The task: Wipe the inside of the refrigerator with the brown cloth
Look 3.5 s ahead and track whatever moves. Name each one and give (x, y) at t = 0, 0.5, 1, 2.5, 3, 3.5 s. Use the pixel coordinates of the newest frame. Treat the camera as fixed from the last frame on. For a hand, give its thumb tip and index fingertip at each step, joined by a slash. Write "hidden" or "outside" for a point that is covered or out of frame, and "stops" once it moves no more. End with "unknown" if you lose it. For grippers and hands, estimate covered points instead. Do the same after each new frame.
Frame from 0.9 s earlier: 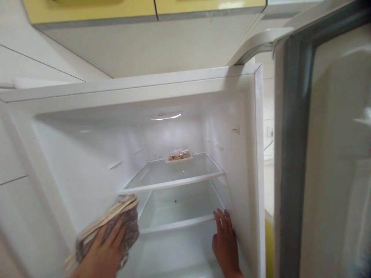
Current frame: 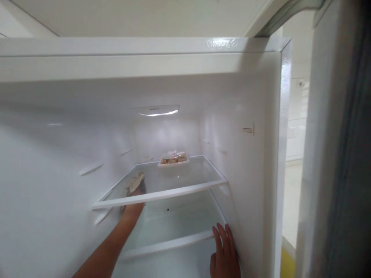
right hand: (221, 254)/(214, 228) (221, 252)/(215, 229) (223, 252)/(215, 229) (222, 250)/(215, 230) (223, 253)/(215, 228) outside/(207, 260)

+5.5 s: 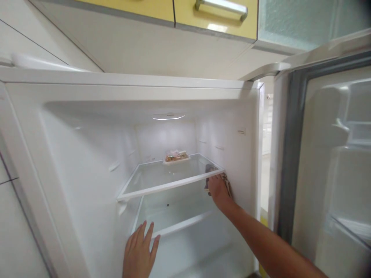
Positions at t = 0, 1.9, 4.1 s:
brown patterned cloth: (217, 179) (213, 184) (212, 186)
right hand: (209, 182)/(205, 174) (205, 184)/(201, 180) (204, 187)/(199, 183)

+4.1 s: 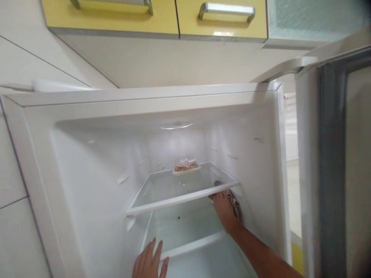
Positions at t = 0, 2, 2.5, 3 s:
brown patterned cloth: (226, 199) hidden hidden (214, 181)
left hand: (162, 258)/(161, 244) (144, 223)/(150, 204) stops

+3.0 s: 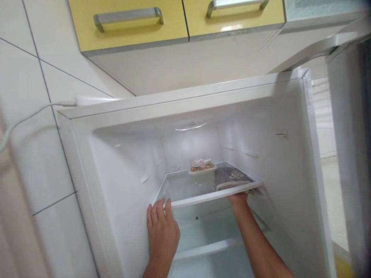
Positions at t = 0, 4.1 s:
brown patterned cloth: (233, 181) (223, 164)
left hand: (168, 218)/(170, 202) (191, 211)/(190, 197)
right hand: (243, 171)/(236, 166) (217, 167)/(219, 165)

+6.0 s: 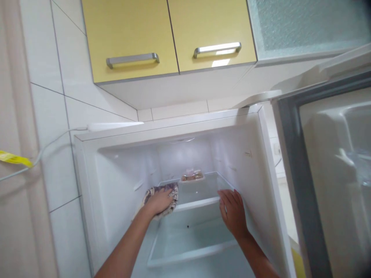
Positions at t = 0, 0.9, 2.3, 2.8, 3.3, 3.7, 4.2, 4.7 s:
brown patterned cloth: (162, 198) hidden (212, 179) (213, 182) (214, 186) (179, 201) (162, 192) (168, 183)
right hand: (222, 201)/(217, 193) (224, 202)/(217, 196) (233, 213)/(229, 193) (238, 218)/(230, 193) (238, 219)/(231, 193) (238, 217)/(230, 194) (238, 217)/(230, 195) (236, 215)/(230, 195)

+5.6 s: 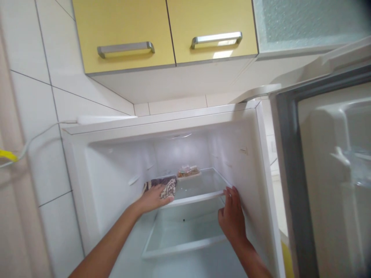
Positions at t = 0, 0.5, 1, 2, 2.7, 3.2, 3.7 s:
brown patterned cloth: (161, 188) (162, 198) (129, 189) (152, 168) (143, 180) (113, 190) (146, 154)
left hand: (172, 199)/(167, 189) (147, 202)/(163, 198) (129, 216)/(134, 203) (156, 180)/(158, 179) (153, 197)/(149, 196) (130, 215)/(133, 198) (152, 166)/(155, 160)

